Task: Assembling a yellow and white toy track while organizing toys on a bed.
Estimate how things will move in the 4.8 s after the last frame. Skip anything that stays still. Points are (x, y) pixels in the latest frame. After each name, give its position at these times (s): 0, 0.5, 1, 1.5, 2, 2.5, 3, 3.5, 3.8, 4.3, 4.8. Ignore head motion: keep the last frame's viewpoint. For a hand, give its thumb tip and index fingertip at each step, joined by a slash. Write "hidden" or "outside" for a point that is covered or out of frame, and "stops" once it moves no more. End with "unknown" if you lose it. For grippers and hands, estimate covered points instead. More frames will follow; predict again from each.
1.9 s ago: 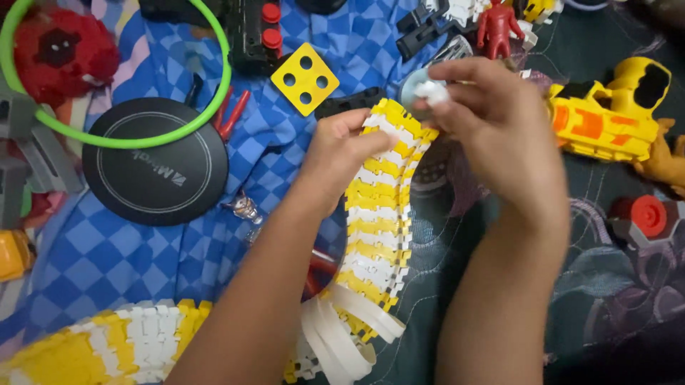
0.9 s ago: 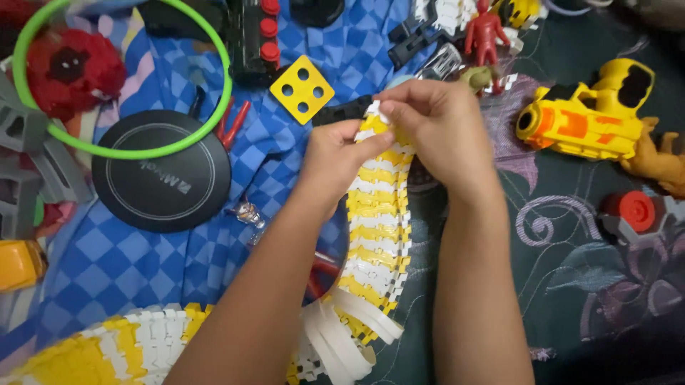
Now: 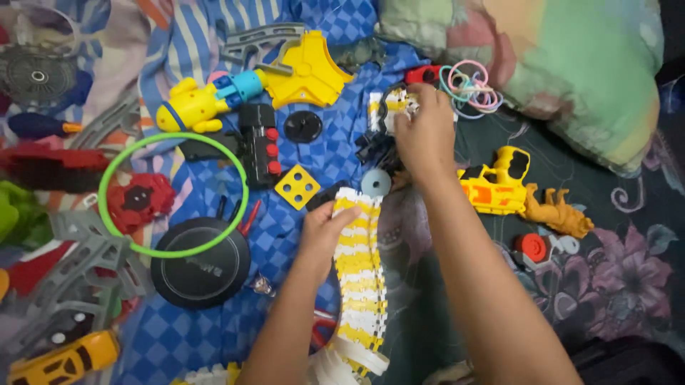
long yellow and white flexible track: (362, 294) (306, 269) (292, 249) (282, 260) (281, 255) (274, 262) (278, 261) (283, 257) (279, 252) (276, 245) (277, 227)
short white track section with yellow stripe: (394, 107) (396, 127) (437, 170) (429, 181) (428, 130) (374, 82) (358, 95) (360, 90) (355, 93) (339, 123) (312, 115)
yellow track link: hidden hidden (395, 48) (395, 48) (395, 48) (395, 48) (395, 48) (395, 48) (395, 48) (395, 48) (381, 112)
black plastic ring connector: (377, 148) (391, 137) (422, 141) (409, 174) (371, 4) stops
red action figure: hidden hidden (471, 191) (445, 207) stops
left hand: (356, 213)/(361, 209) (331, 164)/(338, 167) (325, 151)/(331, 155) (333, 147)/(337, 151) (331, 152)/(332, 162) (347, 158)/(350, 156) (337, 147)/(333, 143) (331, 142)/(326, 141) (330, 139)/(324, 135) (333, 151)/(331, 150) (304, 116)/(311, 109)
right hand: (400, 116)/(406, 98) (432, 112)/(428, 104) (436, 155)/(432, 141) (456, 198)/(440, 188) (455, 133)/(447, 119) (372, 100)/(369, 21) (354, 106)/(348, 86) (348, 99)/(348, 87) (349, 96)/(345, 80) (337, 131)/(331, 118) (394, 131)/(390, 111)

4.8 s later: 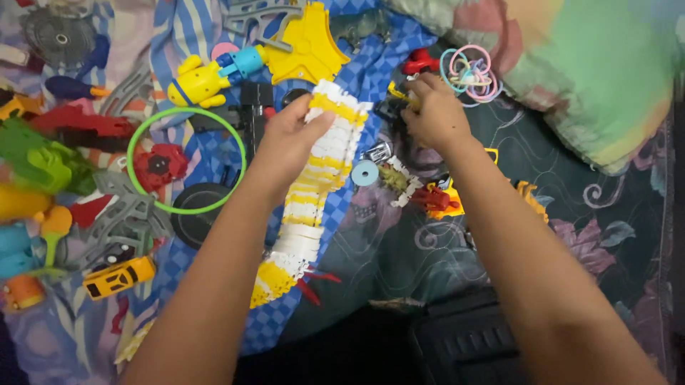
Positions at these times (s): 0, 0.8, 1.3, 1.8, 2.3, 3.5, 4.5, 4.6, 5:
long yellow and white flexible track: (305, 203) (296, 218) (301, 212) (298, 191) (294, 194) (286, 199) (287, 196) (291, 198) (303, 172)
yellow track link: (400, 93) (352, 96) (339, 97) (327, 97) hidden hidden hidden hidden hidden
short half-white, half-yellow track section: (434, 84) (434, 84) (434, 84) (416, 79) (421, 103) (384, 131) (375, 122) (377, 126) (360, 68)
left hand: (332, 119)/(338, 108) (349, 129)/(351, 123) (342, 121)/(342, 116) (323, 115)/(329, 110) (325, 124)/(331, 120) (327, 140)/(333, 136) (329, 135)/(332, 129) (333, 141)/(334, 136) (337, 112)/(343, 92)
right hand: (409, 111)/(409, 91) (367, 110)/(360, 91) (355, 107)/(349, 94) (433, 105)/(424, 63) (420, 128)/(431, 93) (375, 112)/(363, 103) (355, 108)/(347, 97) (357, 112)/(345, 101) (425, 99)/(417, 82)

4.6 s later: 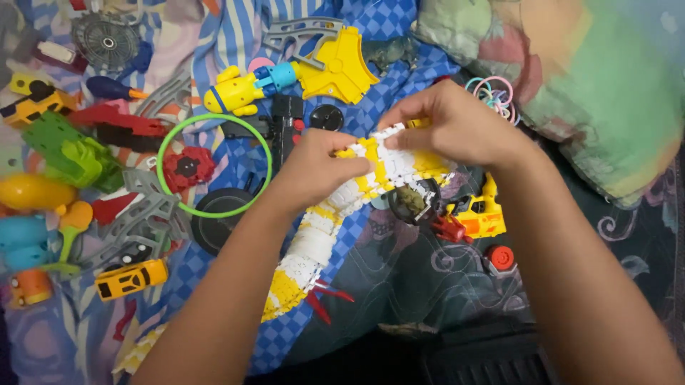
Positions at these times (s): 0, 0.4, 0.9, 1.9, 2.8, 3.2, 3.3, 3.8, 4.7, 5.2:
long yellow and white flexible track: (323, 218) (337, 194) (339, 196) (339, 198) (333, 195) (334, 198) (334, 198) (335, 199) (328, 193) (315, 199)
short half-white, half-yellow track section: (412, 156) (401, 103) (395, 112) hidden hidden hidden hidden hidden hidden hidden
small yellow and white track piece: (445, 168) (445, 168) (458, 107) (418, 82) hidden hidden hidden hidden hidden hidden
white track link: hidden (422, 185) (422, 185) (422, 185) (457, 125) (422, 73) (420, 73) (406, 79) hidden hidden
white track link: (425, 207) (425, 207) (425, 207) (425, 207) (425, 207) (425, 207) (425, 207) (425, 207) (420, 213) (445, 121)
left hand: (368, 167)/(366, 162) (376, 141)/(380, 123) (401, 118)/(404, 104) (400, 107)/(405, 105) (389, 102)/(389, 91) (402, 110)/(404, 96) (398, 111)/(399, 97) (390, 111)/(390, 99) (348, 96)/(355, 87) (293, 110)/(303, 92)
right hand: (393, 142)/(382, 132) (451, 133)/(443, 117) (465, 114)/(466, 109) (427, 91)/(423, 69) (468, 142)/(467, 140) (444, 87)/(438, 81) (442, 90)/(435, 84) (419, 98)/(416, 99) (419, 207)/(434, 205) (448, 117)/(448, 104)

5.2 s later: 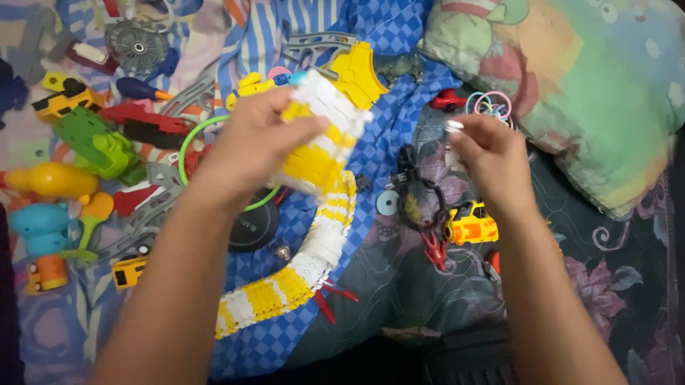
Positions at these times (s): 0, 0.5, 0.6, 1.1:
long yellow and white flexible track: (337, 203) (320, 223) stops
white track link: (453, 139) (362, 119) (355, 121) (343, 130)
left hand: (324, 125)/(331, 111) (343, 161)/(351, 151) (344, 162)/(352, 152) (341, 158)/(344, 153)
right hand: (452, 138)/(452, 127) (366, 112)/(358, 102) (361, 113)/(355, 104) (348, 119)/(341, 111)

